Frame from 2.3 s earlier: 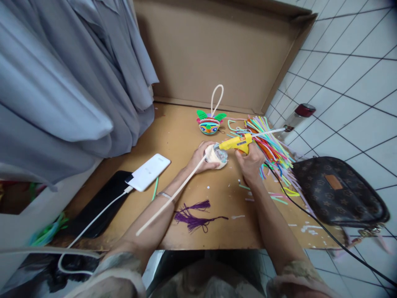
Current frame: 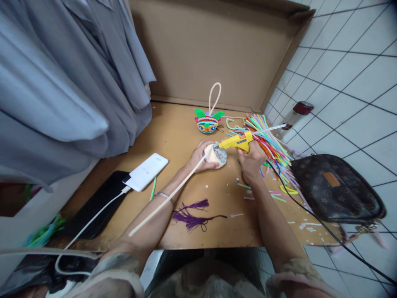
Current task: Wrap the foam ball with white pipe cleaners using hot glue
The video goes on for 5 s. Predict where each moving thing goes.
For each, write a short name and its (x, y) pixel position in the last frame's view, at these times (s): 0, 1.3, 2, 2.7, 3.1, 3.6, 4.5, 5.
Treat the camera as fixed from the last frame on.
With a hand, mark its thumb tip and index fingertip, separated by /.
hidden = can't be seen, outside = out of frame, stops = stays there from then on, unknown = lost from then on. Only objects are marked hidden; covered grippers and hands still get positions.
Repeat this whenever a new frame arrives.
yellow hot glue gun: (238, 142) (241, 151) (246, 154) stops
white pipe cleaner: (169, 197) (161, 187) (280, 163) (265, 192) (271, 193) stops
right hand: (241, 148)/(242, 149) (240, 154)/(251, 153) (224, 155)/(218, 153) (223, 157)/(218, 157) stops

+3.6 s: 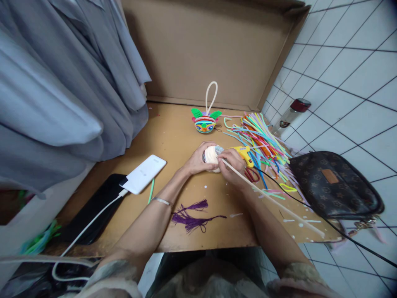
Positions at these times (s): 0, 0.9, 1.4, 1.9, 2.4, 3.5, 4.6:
white pipe cleaner: (270, 198) (270, 196) (270, 195) (270, 194) (270, 195) (267, 196) (180, 211)
left hand: (216, 166)/(216, 147) (217, 166)/(213, 145) (217, 166)/(213, 148) (217, 165)/(214, 147) (217, 165)/(217, 147) (224, 174)/(218, 148) (221, 176)/(220, 151)
right hand: (220, 159)/(217, 160) (221, 158)/(218, 159) (221, 157)/(218, 160) (222, 157)/(219, 159) (221, 157)/(218, 159) (223, 156)/(219, 157) (228, 150)/(219, 152)

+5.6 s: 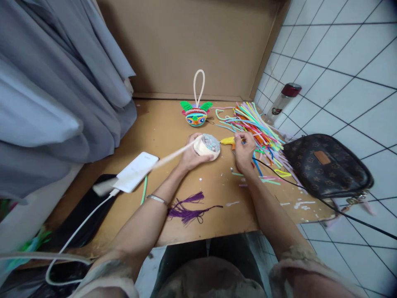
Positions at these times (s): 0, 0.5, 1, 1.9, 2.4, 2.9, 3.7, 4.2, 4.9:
yellow hot glue gun: (231, 141) (233, 142) (237, 129) (228, 131) stops
white pipe cleaner: (155, 160) (145, 139) (150, 142) (152, 149) (152, 147) (150, 145) (149, 149) (146, 144) (149, 144)
right hand: (237, 133)/(234, 139) (230, 147)/(241, 144) (235, 136)/(240, 132) (229, 139)/(233, 132) (230, 139)/(232, 134) stops

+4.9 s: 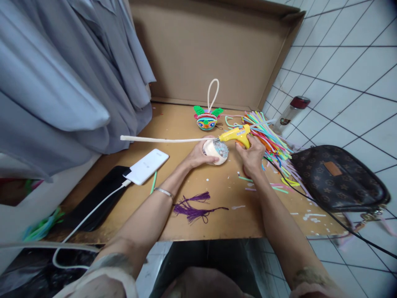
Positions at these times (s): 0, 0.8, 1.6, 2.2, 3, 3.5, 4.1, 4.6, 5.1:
yellow hot glue gun: (237, 135) (236, 134) (237, 134) (237, 135) (237, 135) (238, 135) (249, 133) (245, 148) (250, 151)
white pipe cleaner: (163, 141) (162, 141) (162, 141) (162, 141) (165, 144) (162, 139) (162, 135) (171, 140) (202, 167)
right hand: (237, 142)/(240, 141) (237, 143)/(240, 141) (238, 143)/(240, 142) (238, 143)/(240, 143) (238, 144)/(240, 145) (238, 143)/(240, 144) (245, 140)/(248, 144) (243, 152)/(252, 150) (211, 152)/(207, 147)

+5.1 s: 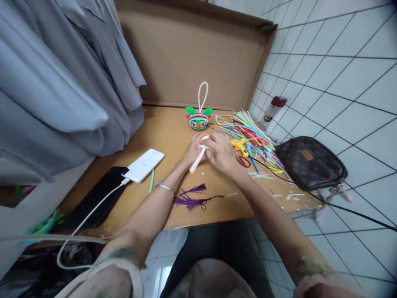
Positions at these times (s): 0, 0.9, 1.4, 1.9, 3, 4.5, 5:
white pipe cleaner: (198, 160) (252, 151) (250, 155) (247, 162) (248, 169) stops
right hand: (206, 146)/(202, 142) (216, 146)/(215, 147) stops

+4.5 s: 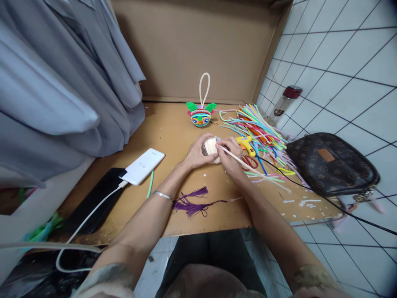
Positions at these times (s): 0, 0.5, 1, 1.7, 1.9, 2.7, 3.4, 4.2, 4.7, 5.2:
yellow hot glue gun: (246, 143) (246, 143) (246, 143) (246, 143) (246, 143) (240, 142) (245, 123) (232, 129) stops
white pipe cleaner: (253, 170) (253, 170) (252, 170) (251, 167) (184, 135) (174, 117) (168, 115) (174, 131) (181, 134) (177, 131)
left hand: (216, 156)/(214, 138) (217, 156)/(217, 139) (217, 156)/(216, 140) (220, 156)/(215, 139) (214, 149)/(202, 135) (211, 150)/(204, 136) (210, 148)/(204, 136) (212, 153)/(208, 137) stops
right hand: (217, 145)/(216, 147) (218, 145)/(216, 147) (218, 145)/(216, 147) (215, 146)/(214, 145) (215, 147)/(214, 141) (240, 147)/(249, 145) (235, 133)/(247, 130) (232, 138)/(236, 133) stops

